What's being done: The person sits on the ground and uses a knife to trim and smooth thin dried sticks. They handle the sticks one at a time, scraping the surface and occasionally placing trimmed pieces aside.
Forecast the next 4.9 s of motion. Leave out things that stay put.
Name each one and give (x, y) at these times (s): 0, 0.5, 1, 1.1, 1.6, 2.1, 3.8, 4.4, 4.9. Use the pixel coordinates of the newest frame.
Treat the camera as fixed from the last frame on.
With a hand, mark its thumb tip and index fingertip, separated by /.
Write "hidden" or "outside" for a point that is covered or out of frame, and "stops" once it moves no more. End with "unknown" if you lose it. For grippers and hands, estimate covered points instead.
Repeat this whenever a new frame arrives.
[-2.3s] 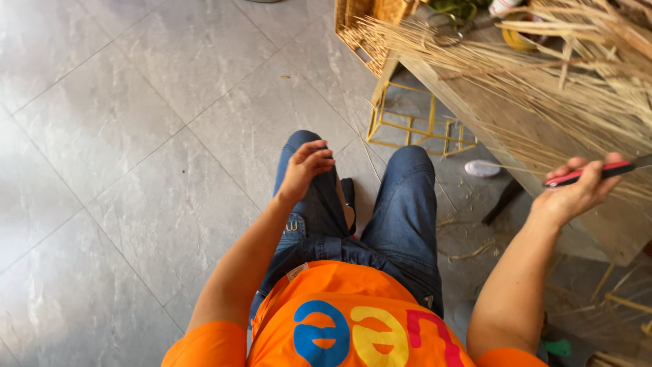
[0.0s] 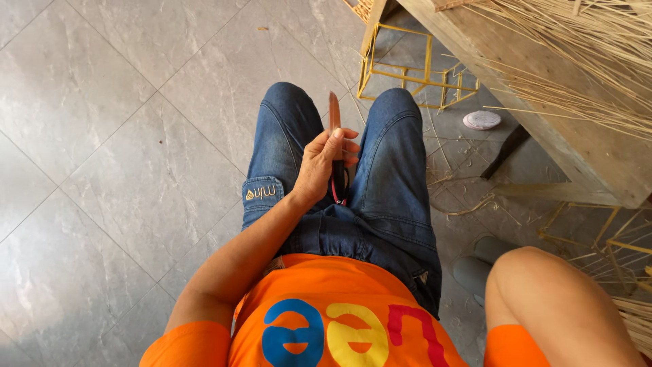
knife with black and red handle: (336, 148) (334, 141) (327, 135) (323, 131) (381, 115) (504, 67) hidden (484, 31) outside
left hand: (338, 132)/(353, 136) (334, 123)/(351, 128) (321, 113)/(341, 117) (313, 111)/(335, 112) (331, 123)/(334, 105) (317, 129)/(324, 124) (313, 140)/(319, 137) (317, 134)/(322, 130) (316, 124)/(322, 120)

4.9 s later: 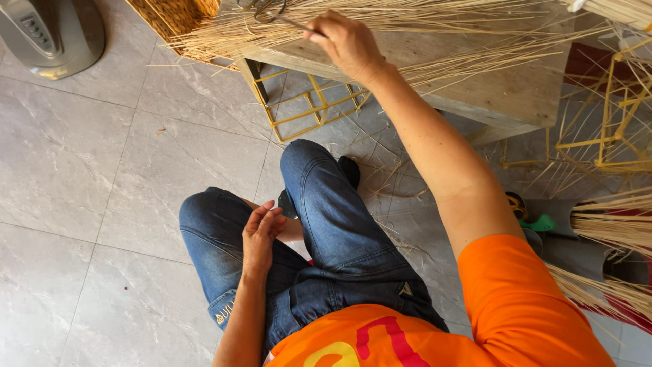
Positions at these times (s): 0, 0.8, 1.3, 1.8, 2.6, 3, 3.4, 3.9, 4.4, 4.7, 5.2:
knife with black and red handle: (318, 33) (278, 301) (314, 212) (296, 222) (282, 248) (290, 238) (288, 236) (343, 200) (300, 261) (318, 246) (356, 205)
thin dried stick: hidden (256, 223) (247, 204) (278, 209) (266, 222) (270, 231) (262, 250) (265, 270) (272, 257) (278, 262) (259, 282)
left hand: (269, 212)/(272, 203) (258, 205)/(272, 188) (245, 257)/(257, 241) (244, 297)/(257, 286) (245, 269)/(255, 254) (251, 265)/(256, 259) (250, 273)/(256, 265) (259, 279)/(262, 277) (267, 267)/(272, 260) (272, 269)/(278, 265) (266, 274)/(272, 270)
right hand: (307, 34)/(309, 35) (271, 301)/(260, 303) (309, 216)/(291, 187) (283, 222)/(270, 199) (272, 250)/(260, 228) (281, 238)/(270, 218) (283, 244)/(272, 228) (337, 195)/(327, 185) (294, 266)/(275, 235) (308, 244)/(295, 231) (349, 195)/(338, 188)

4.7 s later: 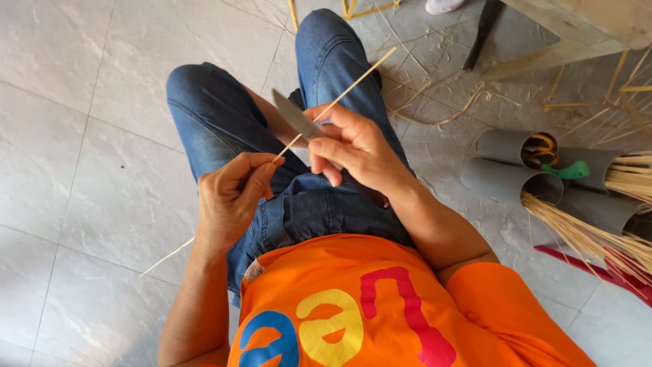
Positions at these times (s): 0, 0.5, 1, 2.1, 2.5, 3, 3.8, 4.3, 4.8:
knife with black and red handle: (326, 146) (382, 103) (310, 152) (328, 133) (356, 105) (376, 72) (339, 113) (355, 120) (359, 118)
thin dried stick: (277, 158) (253, 176) (257, 150) (270, 138) (268, 138) (275, 126) (285, 126) (280, 138) (285, 154)
left hand: (270, 164)/(277, 161) (262, 168)/(270, 166) (266, 150)/(269, 144) (289, 125)/(287, 115) (294, 124)/(292, 118) (290, 120)/(289, 112) (303, 118)/(302, 105) (301, 128)/(301, 119) (289, 154)/(292, 149)
right hand: (315, 142)/(301, 124) (376, 88)/(363, 78) (299, 152)/(283, 122) (311, 117)/(297, 96) (345, 82)/(333, 70) (383, 74)/(368, 39) (332, 107)/(316, 78) (340, 97)/(325, 83) (356, 108)/(342, 99)

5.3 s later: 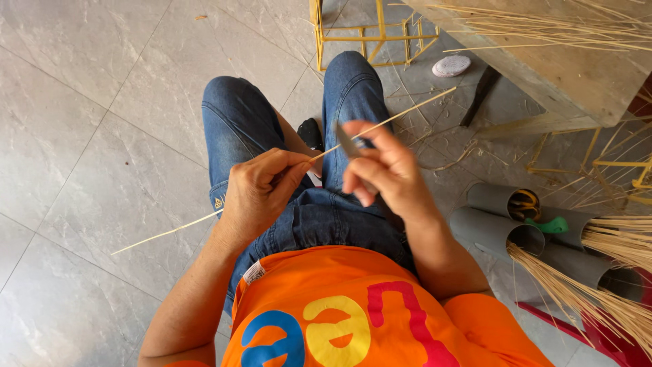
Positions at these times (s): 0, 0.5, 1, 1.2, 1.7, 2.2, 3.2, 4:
knife with black and red handle: (365, 171) (458, 124) (391, 141) (347, 166) (438, 114) (368, 142) (417, 126) (366, 140)
thin dried stick: (295, 168) (273, 171) (316, 146) (339, 134) (303, 150) (321, 129) (374, 116) (344, 113)
left hand: (305, 167)/(307, 162) (287, 164)/(286, 161) (286, 162)/(290, 156) (297, 161)/(299, 156) (291, 159)/(290, 153) (304, 145)/(304, 137) (275, 170)/(277, 163) (280, 148)/(285, 142)
right hand: (360, 158)/(351, 125) (459, 98)/(453, 76) (382, 123)/(373, 98) (340, 152)/(331, 127) (437, 87)/(433, 78) (358, 119)/(350, 101) (418, 103)/(408, 90) (353, 123)/(345, 102)

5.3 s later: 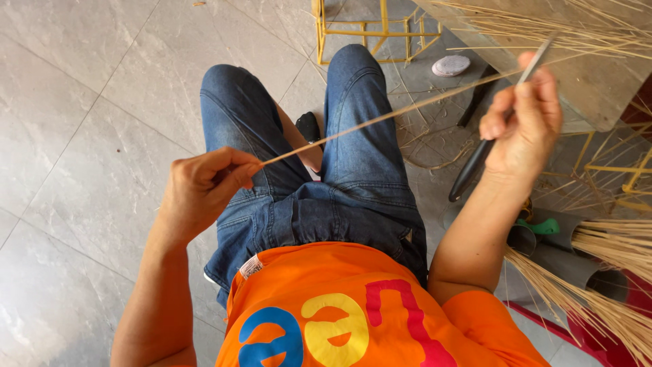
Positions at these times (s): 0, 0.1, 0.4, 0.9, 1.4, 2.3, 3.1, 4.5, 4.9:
knife with black and red handle: (504, 114) (482, 121) (362, 151) (340, 164) (379, 147) (333, 164) (423, 128) (443, 124) (379, 146)
thin dried stick: (362, 125) (338, 112) (354, 116) (374, 110) (357, 122) (388, 103) (388, 104) (371, 117) (337, 127)
left hand: (250, 165)/(255, 162) (263, 153)/(267, 151) (304, 152)/(312, 141) (301, 153)/(301, 146) (295, 164)/(295, 156) (305, 152)/(303, 146) (274, 157)/(274, 155) (261, 168)/(259, 163) (250, 173)/(251, 168)
right hand: (521, 81)/(522, 61) (495, 88)/(495, 58) (352, 135)/(341, 114) (331, 153)/(321, 130) (369, 129)/(358, 114) (324, 156)/(313, 133) (427, 101)/(419, 82) (445, 98)/(440, 71) (370, 126)/(361, 109)

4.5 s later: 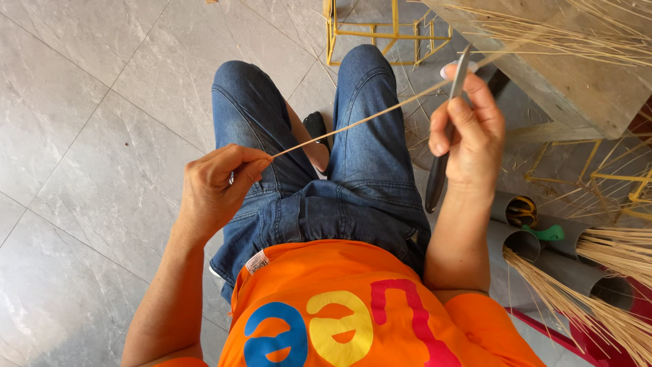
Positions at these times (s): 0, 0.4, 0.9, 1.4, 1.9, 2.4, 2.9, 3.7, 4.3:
knife with black and red handle: (449, 124) (384, 144) (331, 155) (407, 132) (483, 117) (396, 134) (345, 148) (468, 113) (394, 133)
thin dried stick: (377, 115) (343, 124) (331, 117) (340, 121) (313, 141) (324, 134) (299, 142) (219, 169) (272, 156)
left hand: (265, 163)/(264, 158) (254, 167)/(255, 163) (291, 157)/(298, 147) (257, 167)/(264, 162) (240, 172)/(253, 168) (238, 170)/(252, 166) (296, 151)/(300, 145) (263, 148)/(268, 146) (294, 151)/(295, 148)
right hand: (452, 98)/(448, 71) (375, 124)/(367, 107) (319, 151)/(308, 130) (408, 103)/(400, 84) (502, 85)/(506, 64) (392, 114)/(390, 81) (338, 132)/(329, 113) (482, 78)/(480, 63) (390, 104)/(381, 91)

